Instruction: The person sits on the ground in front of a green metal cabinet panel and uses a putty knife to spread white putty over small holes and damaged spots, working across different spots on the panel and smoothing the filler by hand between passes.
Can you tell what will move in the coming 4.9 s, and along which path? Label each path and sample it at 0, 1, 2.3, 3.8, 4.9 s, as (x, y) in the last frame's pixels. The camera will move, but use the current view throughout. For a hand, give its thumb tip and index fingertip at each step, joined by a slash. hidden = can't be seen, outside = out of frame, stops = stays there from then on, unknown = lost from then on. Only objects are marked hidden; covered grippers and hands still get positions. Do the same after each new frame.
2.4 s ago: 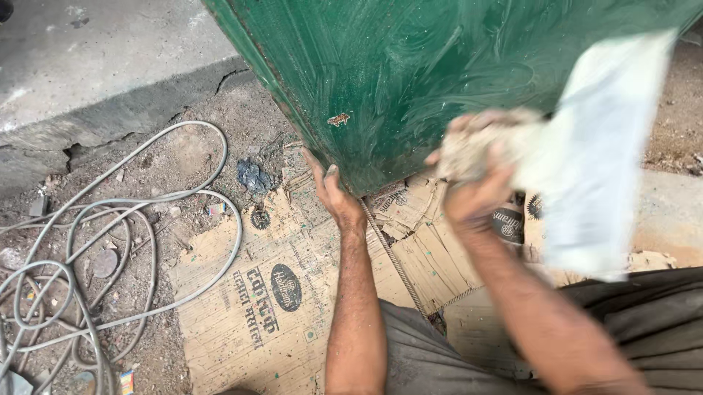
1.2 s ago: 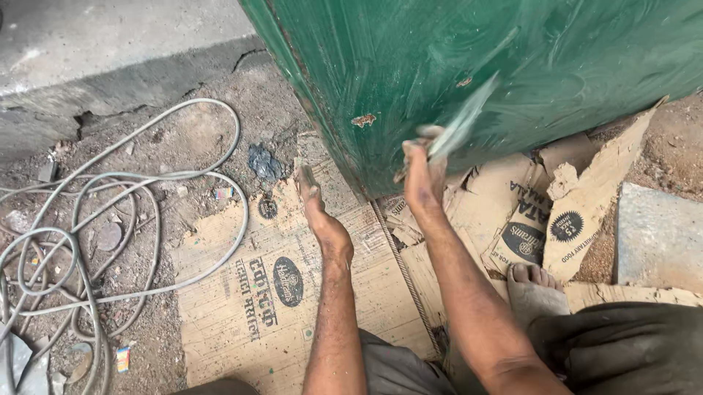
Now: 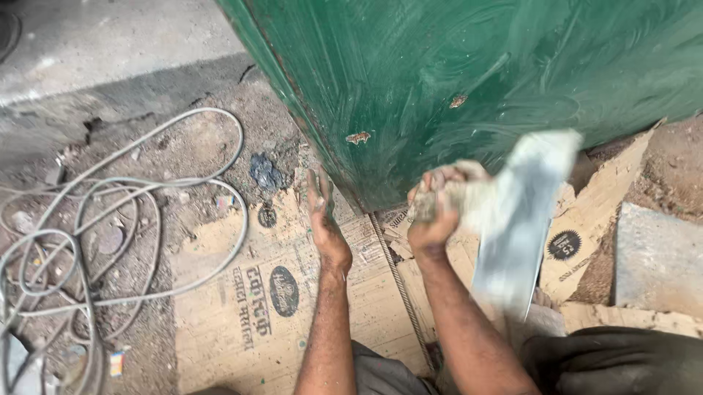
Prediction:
wide putty knife: (503, 208) (435, 154) (602, 238) (561, 134) (570, 138)
left hand: (321, 202)/(309, 171) (316, 205)/(304, 175) (377, 190)/(309, 169) (404, 185)/(348, 148) (415, 186)/(365, 144)
right hand: (432, 181)/(440, 164) (401, 176)/(409, 163) (557, 151)/(555, 134) (528, 145)/(532, 125) (540, 132)/(545, 118)

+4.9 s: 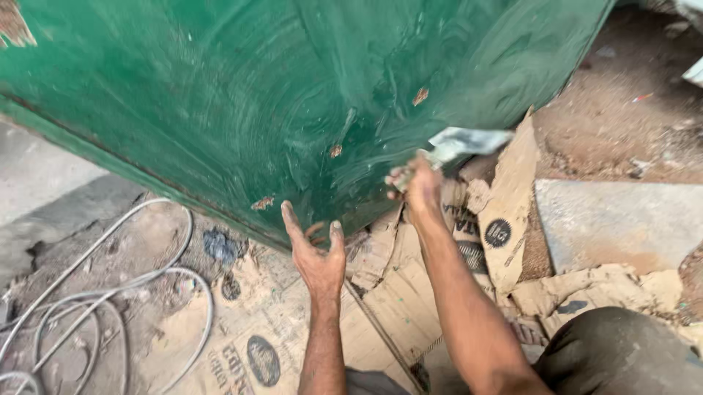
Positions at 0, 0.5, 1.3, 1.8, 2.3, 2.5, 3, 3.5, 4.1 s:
wide putty knife: (450, 147) outside (526, 87) (523, 81) (577, 128) (578, 106) (544, 72) (522, 81) (546, 88)
left hand: (334, 225)/(278, 202) (357, 220)/(319, 195) (382, 247)/(353, 215) (377, 245)/(346, 213) stops
right hand: (424, 149)/(428, 135) (646, 45)/(652, 19) (485, 108)/(485, 94) (482, 114)/(489, 94) (524, 92)/(546, 69) (521, 98)/(545, 71) (490, 99)/(498, 72) (474, 113)/(487, 90) (506, 114)/(505, 109)

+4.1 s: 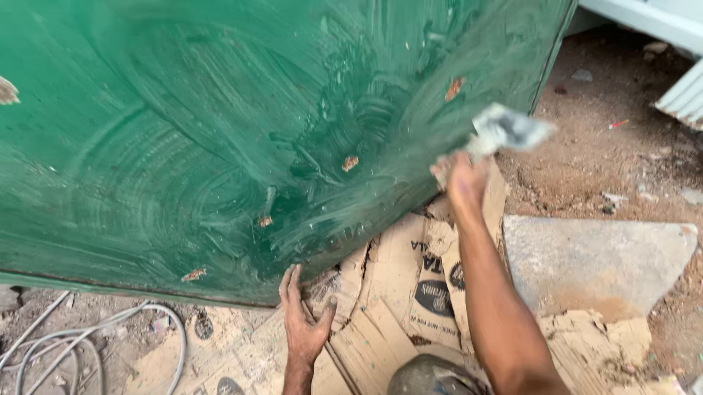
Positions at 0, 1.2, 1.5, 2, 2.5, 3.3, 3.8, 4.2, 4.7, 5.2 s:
wide putty knife: (497, 134) (631, 144) (608, 133) (633, 133) (574, 81) (550, 84) (562, 252) (673, 327) (546, 273) (529, 280)
torn Takatak cardboard sheet: (437, 261) (437, 261) (437, 261) (437, 261) (437, 261) (437, 261) (440, 256) (528, 265) stops
left hand: (333, 300)/(298, 265) (460, 284)/(421, 266) (474, 279)/(443, 266) (465, 281)/(432, 259) (411, 278)/(401, 257) (403, 296)/(391, 273) (454, 261)/(422, 247) (596, 327)/(594, 323) (455, 315)/(452, 304) (343, 272)/(330, 256)
right hand: (459, 160)/(459, 153) (544, 97)/(543, 87) (536, 96)/(535, 85) (555, 110)/(572, 86) (520, 101)/(529, 82) (519, 125)/(515, 120) (527, 260)/(530, 250) (627, 298)/(647, 288) (527, 291)/(511, 284) (501, 285)/(493, 280)

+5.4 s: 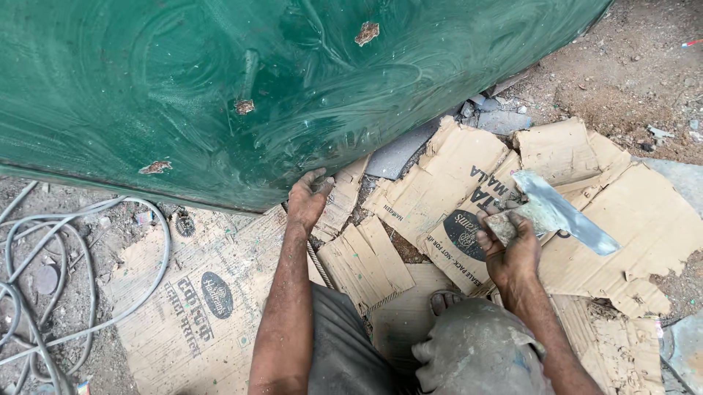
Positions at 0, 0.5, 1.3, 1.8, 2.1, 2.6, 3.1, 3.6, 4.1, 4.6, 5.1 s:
wide putty knife: (546, 215) (562, 209) (629, 172) (549, 88) (553, 93) (611, 146) (531, 96) (602, 117) (565, 106) (497, 146) (514, 149)
left hand: (334, 181)/(324, 169) (343, 185)/(337, 172) (333, 200)/(326, 188) (333, 204)/(328, 193) (331, 206)/(324, 192) (338, 205)/(330, 194) (340, 205)/(334, 192) (341, 203)/(334, 192) (342, 201)/(335, 183) (317, 226)/(305, 194) (304, 256)/(294, 218)
right hand: (516, 219)/(504, 211) (511, 211)/(501, 206) (579, 124)/(594, 116) (508, 103)/(495, 104) (517, 99)/(501, 95) (570, 110)/(574, 102) (501, 107)/(501, 117) (552, 102)/(539, 101) (519, 119)/(508, 125) (463, 156)/(460, 147) (473, 139)/(474, 126)

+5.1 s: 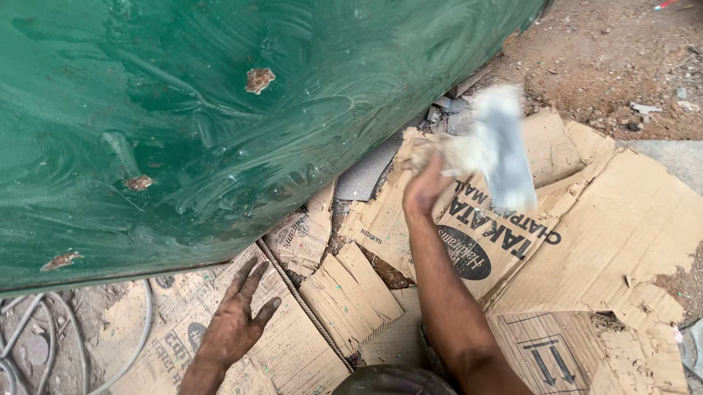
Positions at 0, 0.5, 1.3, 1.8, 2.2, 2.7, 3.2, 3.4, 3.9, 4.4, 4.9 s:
wide putty knife: (485, 151) (463, 129) (456, 128) (472, 149) (453, 129) (532, 196) (600, 118) (421, 184) (450, 237) (418, 191) (403, 180)
left hand: (278, 302)/(264, 261) (261, 308)/(241, 271) (266, 301)/(249, 266) (264, 296)/(250, 263) (275, 281)/(260, 244) (356, 169)/(375, 139) (383, 233)/(372, 212) (309, 232)/(299, 204) (277, 256)/(260, 217) (280, 248)/(272, 215) (279, 253)/(273, 220)
right hand: (440, 147)/(440, 133) (424, 147)/(412, 140) (409, 146)/(402, 144) (443, 123)/(434, 123) (414, 154)/(409, 150) (496, 231)/(490, 230) (550, 119)/(529, 107) (387, 182)/(383, 178) (396, 194)/(393, 182) (395, 200)/(393, 189) (381, 190)/(398, 193)

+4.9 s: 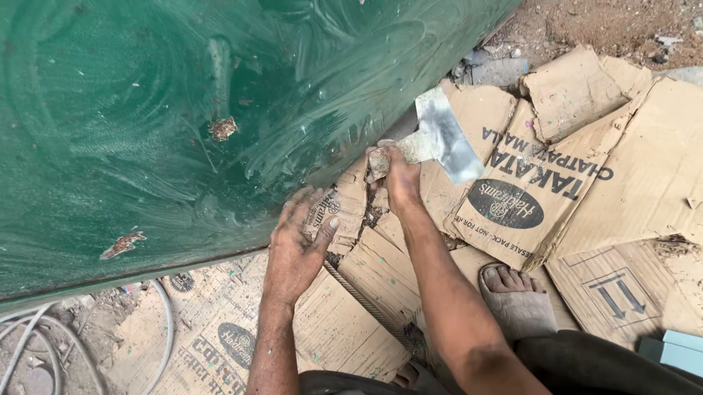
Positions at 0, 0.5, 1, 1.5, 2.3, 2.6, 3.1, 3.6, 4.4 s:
wide putty knife: (433, 140) (497, 194) (471, 155) (425, 132) (438, 123) (421, 207) (392, 208) (363, 194) (378, 191)
left hand: (336, 222)/(321, 189) (334, 221)/(317, 190) (336, 217)/(318, 183) (334, 222)/(318, 189) (304, 227)/(288, 200) (286, 220)/(284, 205) (232, 252)/(236, 242) (234, 262)/(236, 252) (242, 256)/(240, 248)
right hand: (412, 152)/(426, 155) (437, 151)/(424, 143) (419, 151)/(407, 156) (415, 153)/(420, 148) (413, 146)/(411, 143) (391, 202)/(386, 191) (356, 213)/(356, 202) (344, 206)/(348, 196) (357, 204)/(355, 191)

